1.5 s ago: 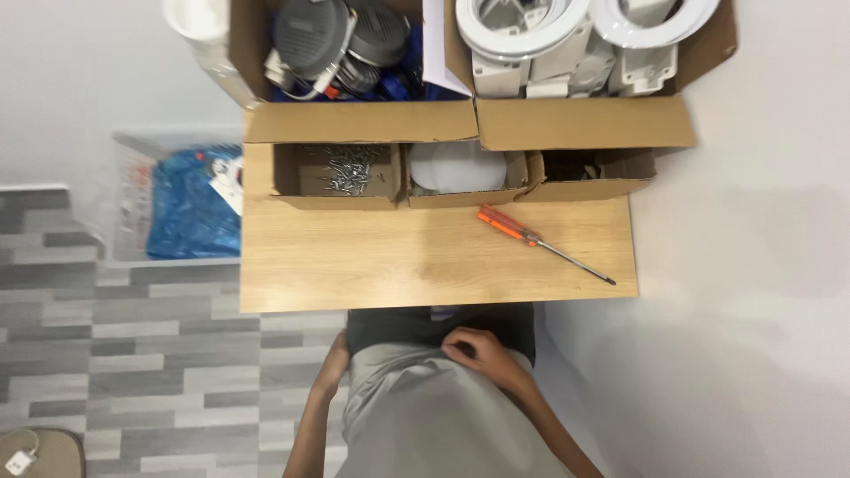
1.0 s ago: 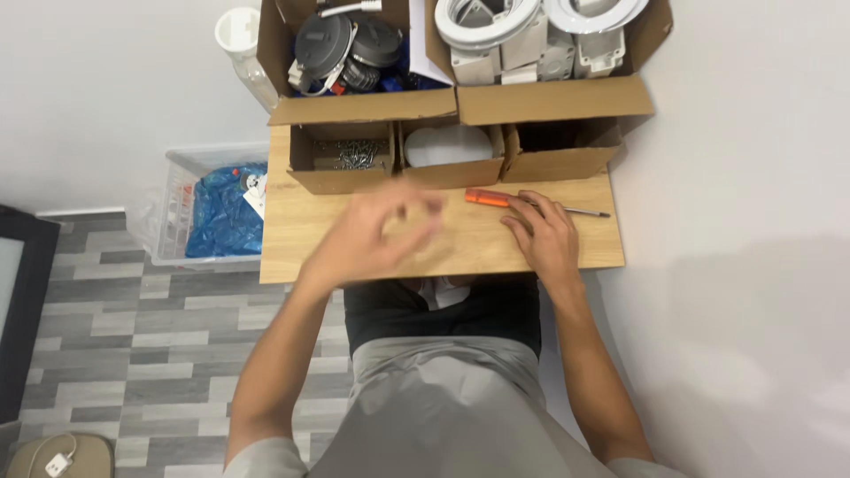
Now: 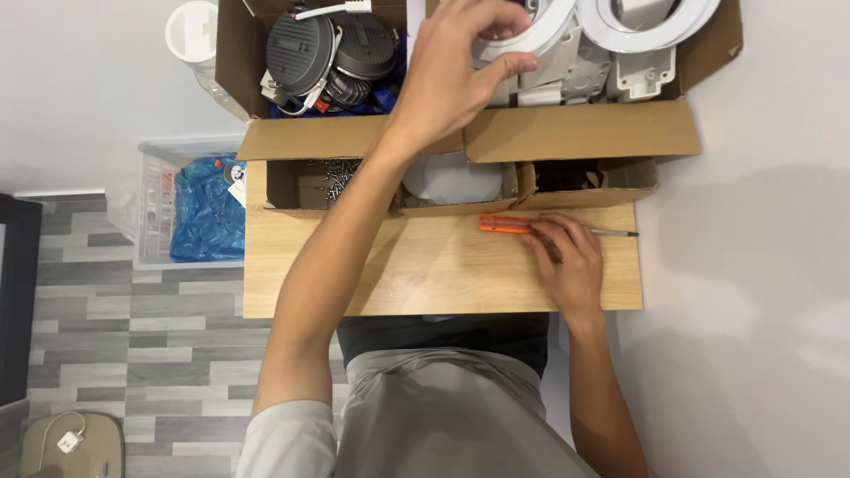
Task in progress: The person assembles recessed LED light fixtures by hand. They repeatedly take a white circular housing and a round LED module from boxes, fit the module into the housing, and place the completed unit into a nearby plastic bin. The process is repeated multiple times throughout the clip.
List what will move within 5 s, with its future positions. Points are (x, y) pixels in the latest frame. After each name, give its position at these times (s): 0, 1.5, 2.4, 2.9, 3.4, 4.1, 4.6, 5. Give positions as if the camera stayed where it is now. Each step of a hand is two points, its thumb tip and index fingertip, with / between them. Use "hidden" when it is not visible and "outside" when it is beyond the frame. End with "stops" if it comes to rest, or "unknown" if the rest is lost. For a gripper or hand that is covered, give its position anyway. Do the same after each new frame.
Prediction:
white ring housing: (522, 13) (450, 274) (452, 272) (448, 272) (446, 272) (443, 269) stops
frosted white diffuser disc: hidden (461, 178) (476, 179) (474, 179) (477, 179) (471, 202) (461, 255) (450, 267)
left hand: (536, 60)/(527, 33) (414, 270)/(409, 234) (448, 192)/(485, 181) (450, 202)/(477, 178) (453, 203)/(448, 175) (441, 214)/(463, 205) (452, 308)/(452, 255) (451, 304)/(436, 252)
right hand: (527, 235)/(533, 226) (433, 305)/(445, 254) (434, 301)/(447, 253) (433, 302)/(445, 254) (434, 301)/(446, 255) (468, 283)/(475, 253) (508, 259)/(506, 238) (485, 269)/(486, 248)

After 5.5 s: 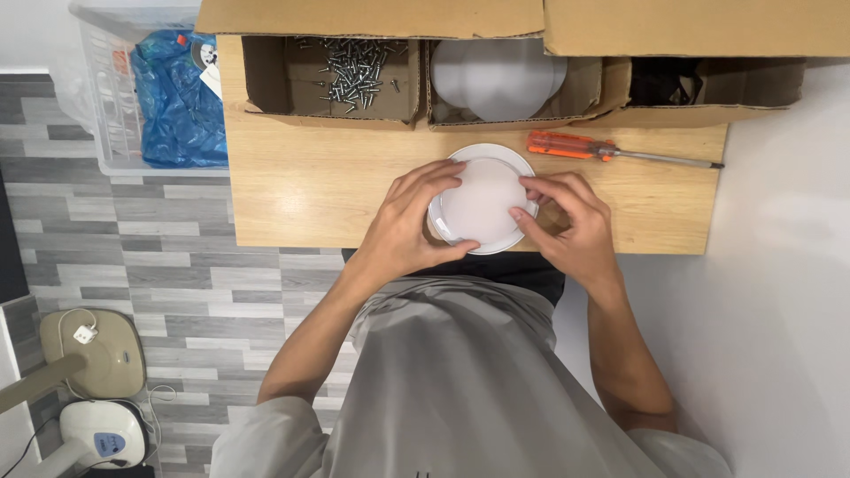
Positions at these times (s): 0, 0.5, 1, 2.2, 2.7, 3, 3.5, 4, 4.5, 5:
grey ribbed LED module with short lead: hidden hidden hidden hidden hidden hidden (504, 221) (490, 208) stops
left hand: (479, 240)/(464, 181) (476, 242)/(464, 178) (475, 244)/(467, 178) outside unknown
right hand: (513, 206)/(521, 180) (513, 205)/(517, 180) (509, 208)/(515, 183) (501, 217)/(510, 186) (502, 212)/(514, 179) (510, 212)/(520, 178) (610, 219)/(580, 166) (519, 201)/(528, 161) (511, 206)/(517, 172) (498, 217)/(513, 173)

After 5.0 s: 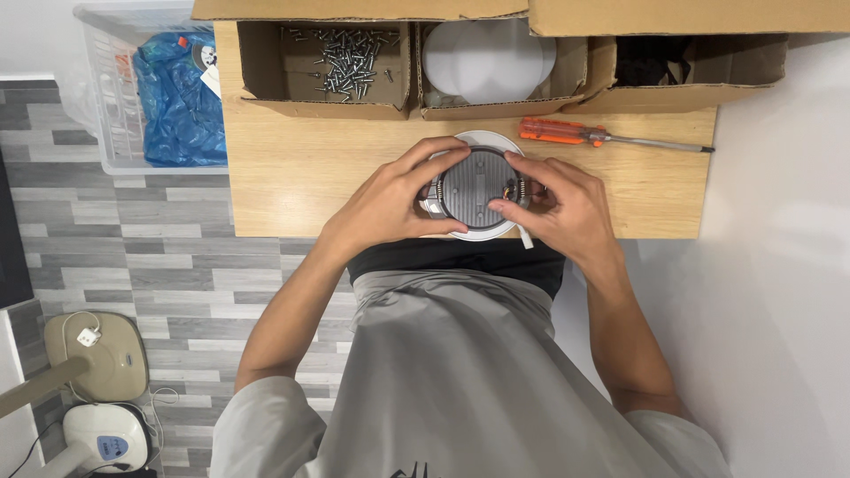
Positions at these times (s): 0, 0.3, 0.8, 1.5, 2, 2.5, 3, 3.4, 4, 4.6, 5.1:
white ring housing: (481, 186) (480, 185) (480, 184) (479, 185) (482, 184) (488, 179) (498, 188) (531, 222) (545, 222) (539, 208) (481, 212)
grey ribbed LED module with short lead: (479, 189) (478, 188) (479, 187) (476, 187) (478, 187) (484, 184) (481, 190) (503, 224) (514, 224) (514, 210) (447, 216)
left hand: (467, 233)/(471, 151) (466, 230)/(471, 152) (466, 227)/(472, 149) (462, 229)/(469, 157) (497, 232)/(507, 146) (512, 220)/(515, 142) (509, 231)/(515, 155) (526, 269)/(530, 171) (536, 262)/(539, 170) (537, 244)/(526, 145) (481, 291)/(438, 176)
right hand: (493, 201)/(506, 156) (492, 201)/(505, 158) (494, 199)/(505, 157) (492, 202)/(504, 159) (492, 200)/(506, 159) (515, 194)/(535, 150) (569, 194)/(565, 161) (516, 268)/(556, 151) (535, 190)/(515, 143) (559, 220)/(538, 130) (519, 266)/(496, 142)

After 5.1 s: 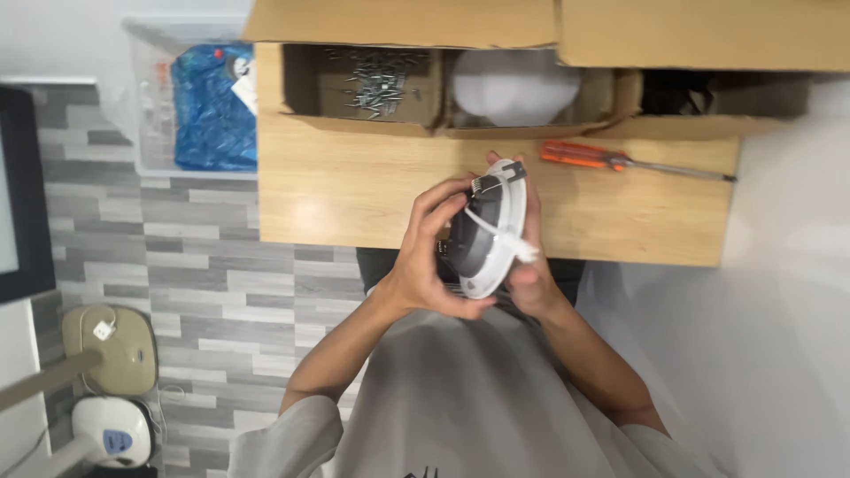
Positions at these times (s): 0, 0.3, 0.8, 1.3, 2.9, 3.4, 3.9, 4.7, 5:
white ring housing: (502, 230) (400, 214) (182, 147) (199, 84) (207, 87) stops
frosted white diffuser disc: hidden (400, 217) (182, 147) (199, 84) (207, 87) stops
grey ribbed LED module with short lead: (469, 232) (405, 214) (197, 150) (207, 89) hidden hidden hidden hidden hidden
grey LED module with white driver: hidden hidden hidden hidden hidden hidden hidden outside (165, 285)
left hand: (498, 308)/(463, 193) (341, 236)/(371, 195) (163, 181)/(169, 148) (210, 105)/(217, 102) unknown
right hand: (539, 285)/(520, 163) (504, 300)/(477, 192) (485, 241)/(488, 212) (486, 240)/(489, 219) (494, 250)/(488, 247) (495, 251)/(488, 247) (495, 254)/(489, 251) (491, 257)/(489, 256) (491, 254)/(484, 248)

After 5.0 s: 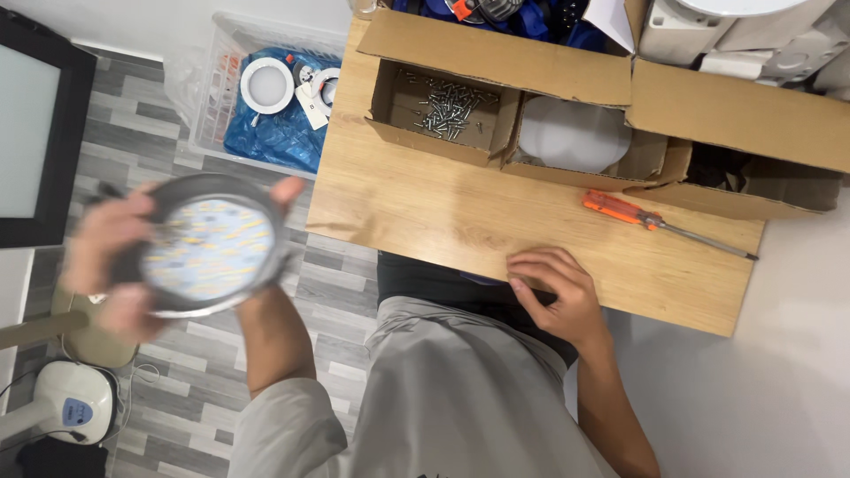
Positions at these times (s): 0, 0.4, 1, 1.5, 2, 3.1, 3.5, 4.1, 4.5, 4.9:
grey LED module with white driver: (209, 247) (406, 237) (487, 226) stops
white ring housing: (724, 3) (724, 3) (724, 3) (724, 3) outside (614, 275) (598, 263) stops
left hand: (247, 199)/(229, 203) (427, 260)/(425, 278) (482, 244)/(493, 244) (472, 255)/(473, 247) (471, 262)/(467, 252) (583, 315)/(605, 319) (560, 301)/(585, 309) (580, 287)/(594, 278) (559, 147)/(585, 153) (539, 140)/(593, 141)
right hand: (512, 277)/(507, 270) (471, 313)/(485, 278) (513, 250)/(508, 252) (544, 235)/(550, 216) (700, 5)/outside (654, 315)/(666, 280) (631, 286)/(644, 258) (634, 262)/(639, 245) (636, 257)/(637, 249) (639, 255)/(635, 256)

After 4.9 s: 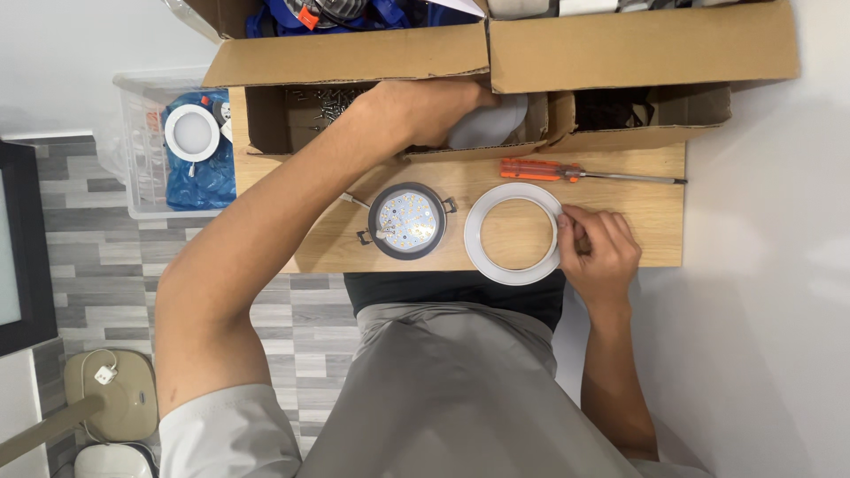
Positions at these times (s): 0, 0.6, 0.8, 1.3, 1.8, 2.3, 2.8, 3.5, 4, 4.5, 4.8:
grey LED module with white driver: (406, 220) (406, 220) (406, 220) (406, 220) (406, 220) (406, 220) (406, 220) (409, 222) (391, 240) (305, 444) (409, 369)
white ring housing: (515, 234) (515, 234) (517, 232) (512, 227) (518, 231) (519, 233) (520, 227) (516, 228) (512, 229) (468, 223) (468, 221)
frosted white diffuser disc: (486, 119) (494, 106) (493, 109) (539, 243) (525, 240) (523, 235) (523, 228) (515, 227) (511, 229) (467, 223) (468, 221)
left hand: (442, 125)/(495, 110) (454, 112)/(489, 102) (465, 97)/(456, 103) (508, 266)/(507, 266) (538, 284)/(537, 232) (515, 275)/(529, 219) (518, 271)/(526, 219) (434, 270)/(392, 201) (404, 280)/(362, 217) (239, 466)/(299, 392) (386, 434)/(386, 336)
right hand: (569, 212)/(565, 215) (568, 213)/(565, 215) (569, 213)/(565, 216) (620, 256)/(594, 239) (555, 255)/(561, 239) (622, 225)/(609, 213) (632, 227)/(604, 216) (555, 250)/(564, 244) (549, 244)/(558, 236) (491, 288)/(499, 270) (476, 435)/(484, 372)

